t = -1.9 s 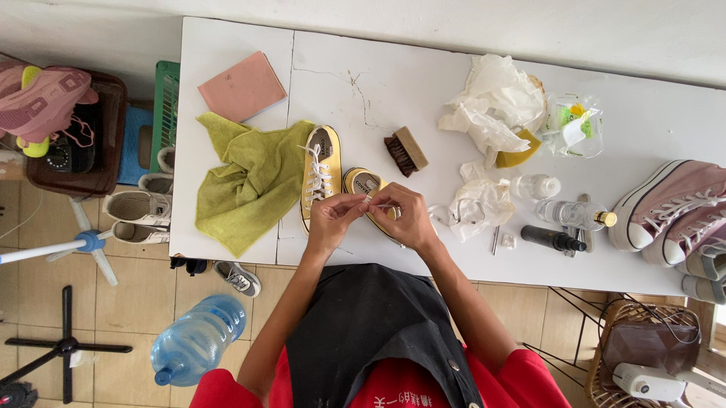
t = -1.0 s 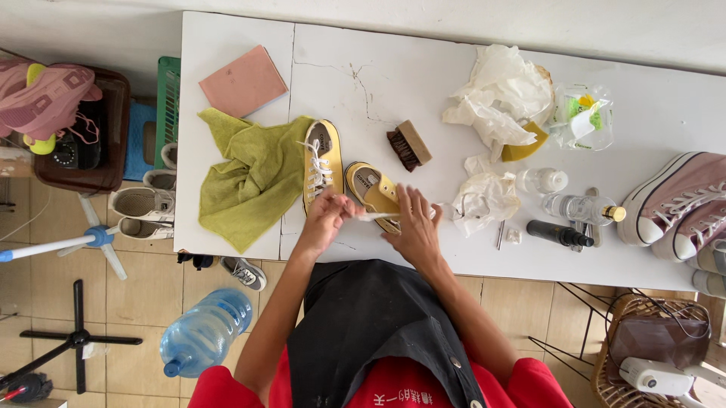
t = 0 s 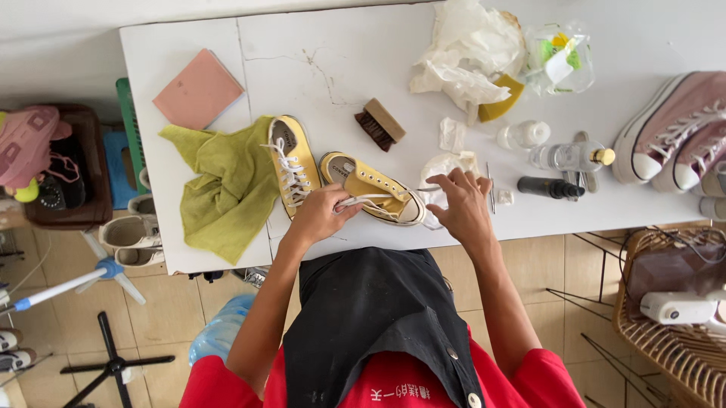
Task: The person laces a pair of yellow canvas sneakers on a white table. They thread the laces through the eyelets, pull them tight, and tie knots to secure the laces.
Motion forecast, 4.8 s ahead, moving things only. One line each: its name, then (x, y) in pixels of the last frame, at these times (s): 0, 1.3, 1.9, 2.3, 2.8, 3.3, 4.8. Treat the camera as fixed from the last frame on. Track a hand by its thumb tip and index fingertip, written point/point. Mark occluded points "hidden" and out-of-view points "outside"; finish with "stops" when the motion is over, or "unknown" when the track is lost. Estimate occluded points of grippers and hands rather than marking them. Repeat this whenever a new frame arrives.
white shoelace: (374, 202) (369, 200) (378, 210) (380, 215) (377, 212) (368, 206) (377, 212)
left hand: (361, 209)/(337, 212) (284, 194)/(278, 168) (372, 213)/(369, 193) (372, 213)/(372, 215) (368, 189)/(361, 193) (352, 196)/(348, 195) (375, 202)/(369, 204)
right hand: (431, 208)/(430, 183) (423, 201)/(413, 186) (407, 223)/(421, 203) (401, 219)/(413, 204) (403, 219)/(413, 205) (404, 218)/(413, 203) (414, 235)/(412, 218)

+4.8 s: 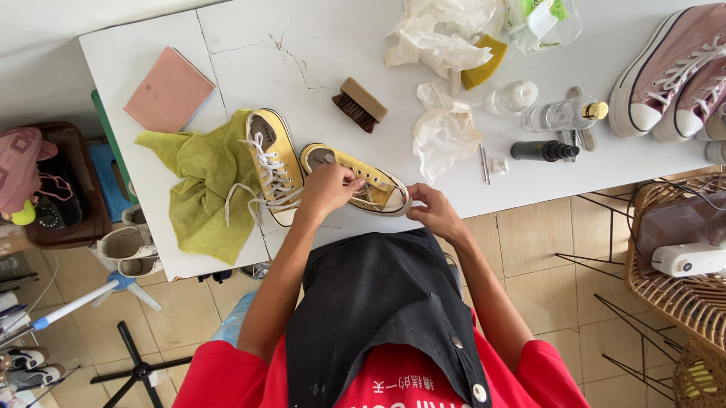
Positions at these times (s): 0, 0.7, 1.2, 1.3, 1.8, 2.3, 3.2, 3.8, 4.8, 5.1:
white shoelace: (365, 195) (354, 192) (355, 193) (355, 196) (340, 179) (343, 179) (358, 227) (351, 278) (353, 340) (357, 301)
left hand: (362, 185)/(357, 188) (332, 181)/(339, 182) (344, 218)/(342, 202) (351, 197)/(344, 198) (313, 144)/(313, 155) (301, 139)/(306, 145) (355, 249)/(349, 254) (317, 228)/(290, 246) (291, 251)/(215, 196) (291, 189)/(262, 166)
right hand: (407, 215)/(403, 198) (387, 221)/(394, 178) (387, 220)/(394, 177) (387, 221)/(394, 178) (387, 220)/(394, 179) (383, 223)/(391, 181) (384, 206)/(402, 222) (404, 159)/(383, 177) (374, 225)/(336, 216) (380, 194)/(344, 188)

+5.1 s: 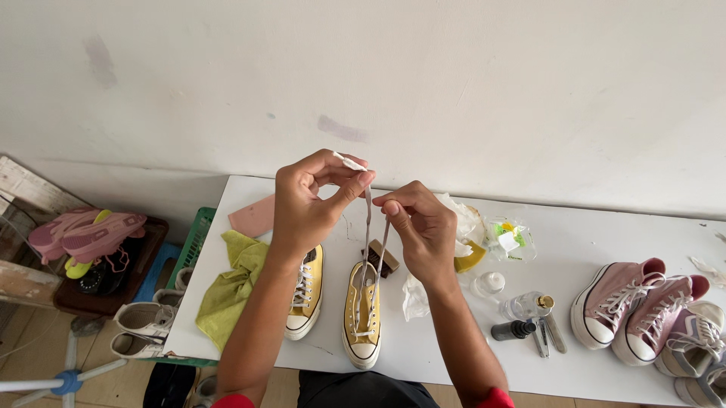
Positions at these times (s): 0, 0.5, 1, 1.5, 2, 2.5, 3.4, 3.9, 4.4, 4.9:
yellow canvas sneaker: (362, 314) (362, 314) (362, 314) (361, 307) (365, 305) (364, 304) stops
white shoelace: (368, 244) (363, 279) (361, 293) (361, 303) (365, 307) (363, 305) (365, 301) (363, 301) (362, 301) (365, 307)
left hand: (369, 176)/(365, 170) (341, 258)/(337, 255) (364, 346)/(354, 315) (364, 343)/(357, 319) (361, 340)/(357, 332) (357, 338)/(354, 331) (366, 341)/(358, 319) (367, 342)/(359, 319) (366, 337)/(361, 328) (357, 335)/(356, 331)
right hand: (388, 199)/(377, 200) (381, 276)/(379, 275) (357, 339)/(355, 329) (373, 339)/(373, 337) (375, 347)/(375, 327) (367, 349)/(367, 326) (374, 298)/(372, 283) (356, 284)/(362, 286) (372, 281)/(373, 273) (375, 334)/(372, 337)

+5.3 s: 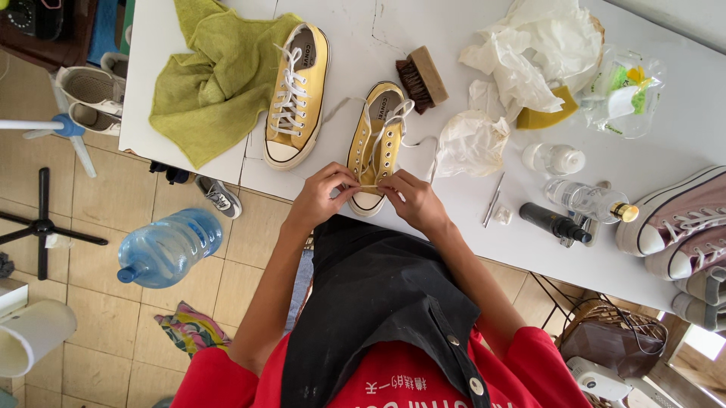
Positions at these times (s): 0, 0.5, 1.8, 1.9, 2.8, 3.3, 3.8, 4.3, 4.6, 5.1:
white shoelace: (375, 156) (373, 146) (380, 146) (380, 145) (366, 177) (365, 191) (374, 201) (376, 196) (383, 197) (395, 276)
left hand: (359, 188)/(358, 186) (368, 195)/(364, 165) (376, 195)/(376, 151) (377, 195)/(376, 149) (367, 155)/(367, 154) (372, 194)/(377, 192) (363, 171)/(368, 164) (376, 217)/(370, 223) (378, 216)/(366, 225) (505, 195)/(505, 185)
right hand: (382, 187)/(379, 186) (370, 173)/(372, 171) (398, 120)/(393, 108) (397, 123)/(402, 111) (369, 208)/(378, 164) (372, 190)/(379, 182) (358, 214)/(384, 203) (380, 203)/(374, 198) (404, 192)/(390, 186) (590, 202)/(539, 220)

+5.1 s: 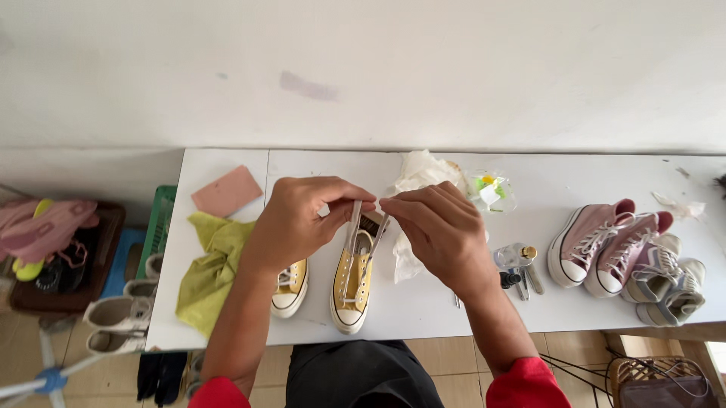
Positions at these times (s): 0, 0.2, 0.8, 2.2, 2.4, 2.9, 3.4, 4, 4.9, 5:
white shoelace: (356, 244) (361, 237) (380, 237) (352, 283) (350, 284) (354, 283) (360, 288) (358, 303) (358, 296) (358, 295)
left hand: (371, 206)/(371, 205) (386, 186)/(377, 188) (409, 184)/(408, 178) (345, 302)/(342, 298) (347, 304)/(340, 289) (350, 317)/(346, 288) (353, 303)/(352, 305) (355, 295)/(362, 295) (349, 300)/(345, 299) (348, 297)/(346, 294)
right hand: (392, 202)/(382, 210) (393, 191)/(392, 193) (414, 177)/(431, 160) (350, 294)/(352, 289) (350, 293)/(353, 290) (355, 291)/(361, 293) (366, 291)/(370, 272) (364, 299)/(364, 293) (359, 289)/(363, 290) (359, 290)/(363, 291)

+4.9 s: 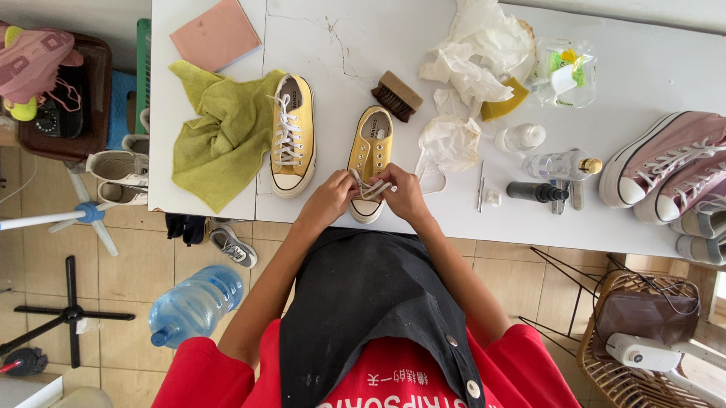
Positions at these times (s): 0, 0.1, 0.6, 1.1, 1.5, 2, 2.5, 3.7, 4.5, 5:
white shoelace: (370, 188) (370, 187) (372, 190) (371, 193) (377, 214) (398, 213) (442, 213) (511, 239) (380, 188) (365, 195)
left hand: (360, 191)/(356, 189) (359, 187)/(356, 184) (358, 187)/(350, 185) (360, 182)/(360, 178) (367, 199)/(368, 209) (340, 180)/(342, 225) (523, 116)/(507, 79) (652, 128)/(632, 107) (340, 210)/(344, 202) (359, 192)/(356, 184)
right hand: (372, 180)/(376, 182) (372, 181)/(377, 182) (369, 196)/(373, 192) (392, 194)/(383, 188) (391, 223)/(385, 221) (456, 183)/(431, 187) (518, 83)/(539, 58) (606, 89)/(655, 78) (414, 174)/(413, 161) (366, 187)/(370, 186)

